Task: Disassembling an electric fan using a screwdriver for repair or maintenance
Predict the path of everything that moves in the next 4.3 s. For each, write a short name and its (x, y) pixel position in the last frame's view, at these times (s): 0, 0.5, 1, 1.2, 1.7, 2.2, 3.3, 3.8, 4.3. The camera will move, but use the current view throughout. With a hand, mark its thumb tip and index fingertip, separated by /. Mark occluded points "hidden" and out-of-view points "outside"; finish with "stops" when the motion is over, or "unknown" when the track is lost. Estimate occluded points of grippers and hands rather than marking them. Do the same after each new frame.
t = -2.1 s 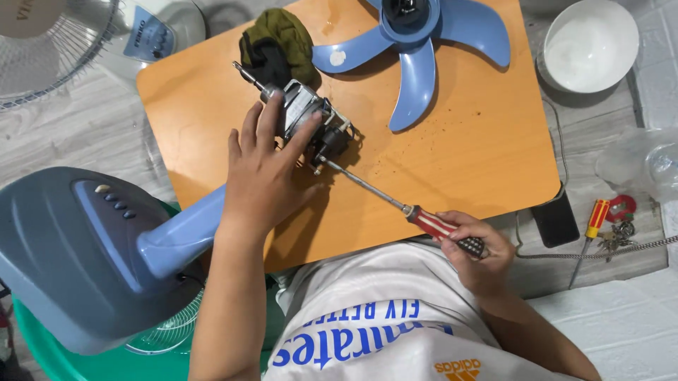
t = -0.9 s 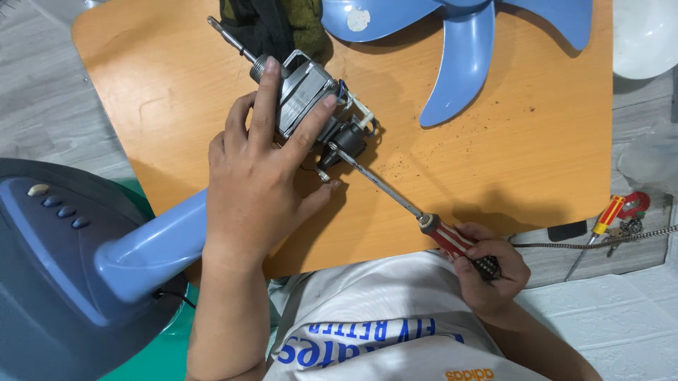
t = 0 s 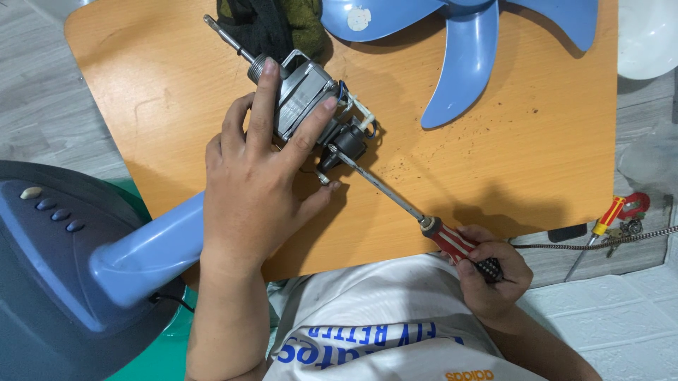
screwdriver with American flag handle: (428, 223) (425, 228) (428, 227) (428, 225) (421, 234) (438, 230) (434, 222) (448, 227) (448, 221)
blue fan body with exposed motor: (159, 249) (160, 249) (160, 249) (160, 250) (159, 257) (157, 262) stops
left hand: (336, 179)/(333, 100) (335, 181)/(334, 102) (336, 181)/(334, 102) (337, 181)/(333, 102) (326, 188)/(333, 103) (329, 188)/(332, 109) (322, 190)/(332, 108) (320, 190)/(329, 109) (330, 192)/(285, 96)
right hand: (462, 267)/(473, 256) (457, 268)/(472, 261) (458, 267)/(473, 258) (460, 265)/(473, 258) (447, 280)/(457, 246) (499, 280)/(515, 250) (501, 247)/(472, 225) (486, 285)/(507, 246) (530, 284)/(539, 239)

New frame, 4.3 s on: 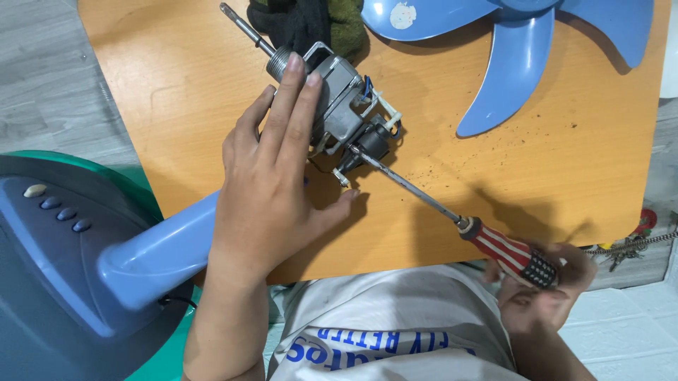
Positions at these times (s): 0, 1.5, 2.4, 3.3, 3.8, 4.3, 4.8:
screwdriver with American flag handle: (466, 225) (450, 229) (459, 229) (455, 230) (458, 232) (453, 229) (447, 226)
left hand: (351, 188)/(320, 83) (343, 155)/(325, 90) stops
right hand: (549, 296)/(560, 250) (518, 271)/(518, 255) (538, 286)/(545, 262) (486, 283)/(532, 274) (501, 287)/(552, 269) (532, 279)/(530, 239) (505, 264)/(506, 244)

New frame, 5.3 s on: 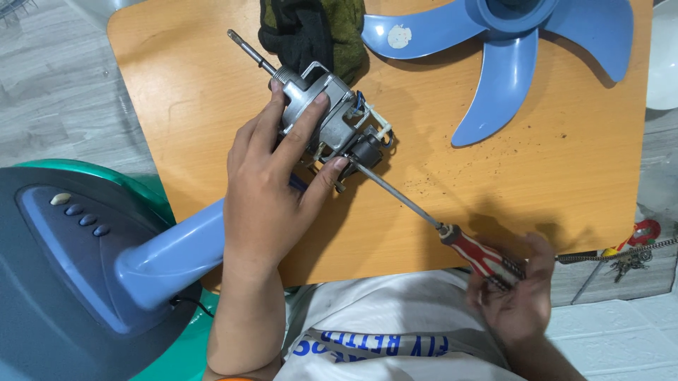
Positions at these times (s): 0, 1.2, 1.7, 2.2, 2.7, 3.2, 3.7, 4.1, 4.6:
screwdriver with American flag handle: (446, 232) (443, 233) (456, 226) (451, 226) (455, 231) (454, 241) (485, 241) (556, 178) (574, 106)
blue fan body with exposed motor: (180, 252) (173, 257) (176, 255) (177, 255) (178, 257) (175, 256) (173, 263) (173, 264) (168, 269)
small metal screw: (349, 158) (347, 161) (351, 159) (349, 160) (351, 165) (347, 180) (387, 160) (509, 17) outside
left hand: (340, 163)/(323, 100) (335, 164)/(318, 101) (317, 160)/(319, 104) (326, 157)/(321, 104) (334, 167)/(319, 107) (335, 170)/(320, 108) (326, 187)/(326, 122) (339, 198)/(327, 124) (343, 199)/(329, 125)
right hand: (512, 278)/(518, 238) (468, 286)/(505, 262) (493, 278)/(530, 246) (530, 264)/(518, 243) (502, 288)/(530, 285) (506, 294)/(534, 288) (536, 304)/(563, 304) (582, 272)/(614, 280) (619, 196)/(650, 203)

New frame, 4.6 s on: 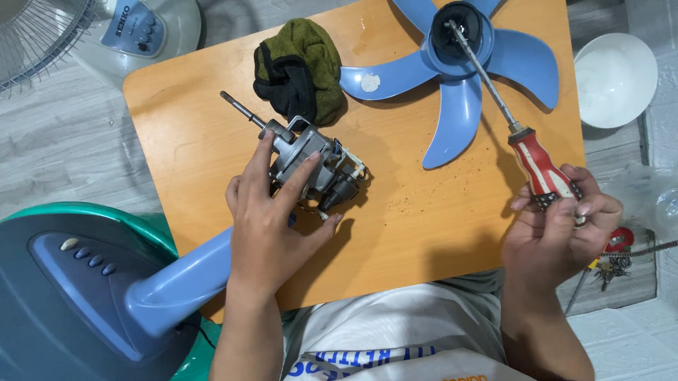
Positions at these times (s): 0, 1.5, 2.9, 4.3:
screwdriver with American flag handle: (517, 131) (458, 221) (413, 188) (413, 188)
small metal screw: (450, 24) (334, 213) (332, 214) hidden
left hand: (334, 219)/(317, 155) (343, 211)/(340, 181) (343, 215)/(327, 212) (343, 203)/(301, 134)
right hand: (562, 200)/(586, 204) (548, 215)/(540, 211) (364, 233)/(376, 220) (465, 32)/(471, 9)

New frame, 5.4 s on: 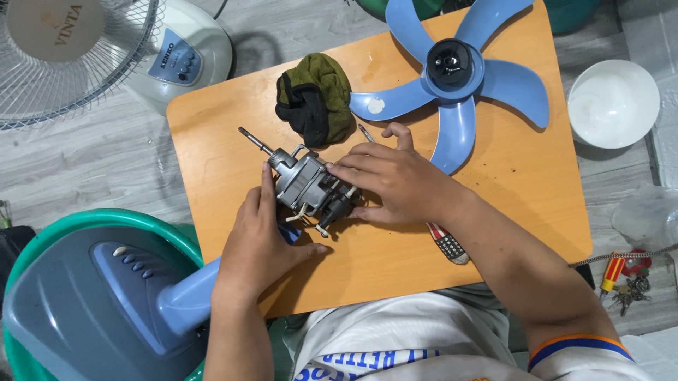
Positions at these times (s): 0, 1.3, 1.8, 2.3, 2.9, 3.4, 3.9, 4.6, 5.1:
screwdriver with American flag handle: (429, 222) (429, 222) (422, 224) (470, 230) hidden hidden hidden hidden hidden
blue fan body with exposed motor: (198, 293) hidden hidden (201, 264) (195, 322) (207, 315) (191, 338) (194, 318) (193, 329)
right hand: (353, 213)/(328, 167) (403, 218)/(401, 180) (444, 270)/(449, 235) (549, 281)/(553, 261) outside outside outside outside outside

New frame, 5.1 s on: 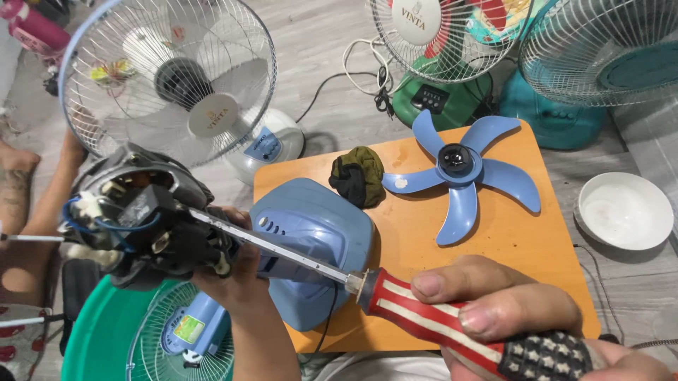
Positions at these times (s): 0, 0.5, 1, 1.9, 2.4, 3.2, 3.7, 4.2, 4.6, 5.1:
screwdriver with American flag handle: (366, 290) (368, 281) (366, 254) (370, 257) (383, 239) (396, 269) (377, 276) (376, 264) (380, 251) (384, 238)
blue fan body with exposed motor: (270, 260) (283, 273) (279, 291) (285, 277) (285, 274) (290, 276) (291, 276) (286, 269) (285, 268) (280, 269)
left hand: (252, 244)/(198, 215) (263, 250)/(120, 246) (240, 277)/(116, 166) (201, 283)/(102, 181) (200, 282)/(98, 182) (203, 279)/(99, 188) (202, 279)/(98, 193) (196, 274)/(87, 185) (191, 276)/(82, 186) (182, 275)/(76, 192)
right hand: (445, 349)/(483, 314) (477, 365)/(614, 371) outside/(644, 253) outside/(534, 320) (517, 324)/(547, 265) outside/(588, 329) outside/(582, 358) outside/(573, 269) (507, 356)/(515, 355) (492, 318)/(561, 215)

